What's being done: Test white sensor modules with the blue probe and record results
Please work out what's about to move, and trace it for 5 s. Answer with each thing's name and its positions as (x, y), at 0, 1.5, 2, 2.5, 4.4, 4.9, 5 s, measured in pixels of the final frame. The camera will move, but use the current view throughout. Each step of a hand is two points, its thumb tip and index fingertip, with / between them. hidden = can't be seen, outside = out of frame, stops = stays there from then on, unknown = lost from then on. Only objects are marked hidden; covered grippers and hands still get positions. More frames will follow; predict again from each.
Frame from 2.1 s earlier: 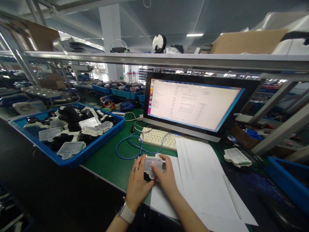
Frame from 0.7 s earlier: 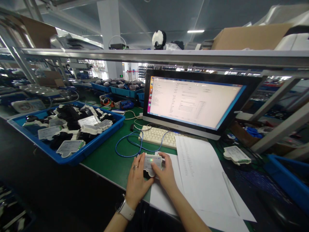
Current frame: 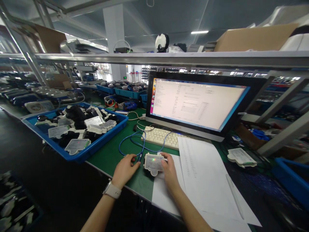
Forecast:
blue probe with cable: (140, 158) (150, 154) (148, 159) stops
black computer mouse: (289, 218) (289, 218) (277, 194) (279, 210) hidden hidden hidden
left hand: (139, 162)/(138, 157) (149, 159)/(150, 152) (147, 163)/(151, 158) stops
right hand: (163, 160)/(161, 155) (167, 161)/(164, 155) (265, 193)/(264, 184) (267, 205)/(269, 195) unknown

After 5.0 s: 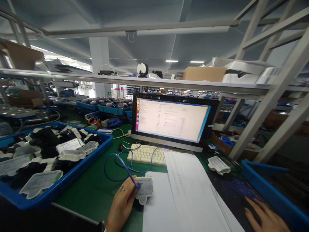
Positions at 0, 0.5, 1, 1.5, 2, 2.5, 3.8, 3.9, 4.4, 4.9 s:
blue probe with cable: (137, 186) (123, 180) (128, 181) (128, 184) stops
white pen: (221, 207) (219, 199) (220, 199) (210, 202) (196, 198) (195, 199) (206, 199) (207, 206) outside (204, 225)
left hand: (134, 191)/(138, 182) (125, 183)/(123, 173) (126, 187)/(126, 177) outside/(193, 228) outside/(189, 229) outside/(189, 230) outside/(189, 230) outside/(189, 229) outside/(191, 226) (194, 231)/(197, 224)

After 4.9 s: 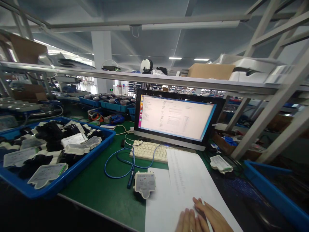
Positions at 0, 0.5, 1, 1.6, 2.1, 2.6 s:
white pen: (207, 220) (208, 223) (215, 230) (207, 198) stops
left hand: (195, 226)/(198, 219) (197, 227)/(198, 221) (196, 231)/(198, 220) outside/(199, 220) stops
right hand: (201, 218)/(192, 203) (201, 218)/(194, 205) (203, 210)/(196, 198) (192, 191)/(196, 198) stops

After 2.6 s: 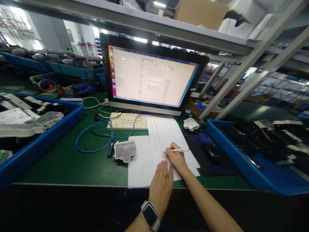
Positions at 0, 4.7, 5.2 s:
white sensor module: hidden (301, 150) (253, 146)
white pen: (177, 150) (190, 146) (190, 146)
right hand: (167, 149)/(171, 153) (303, 147)/outside unknown

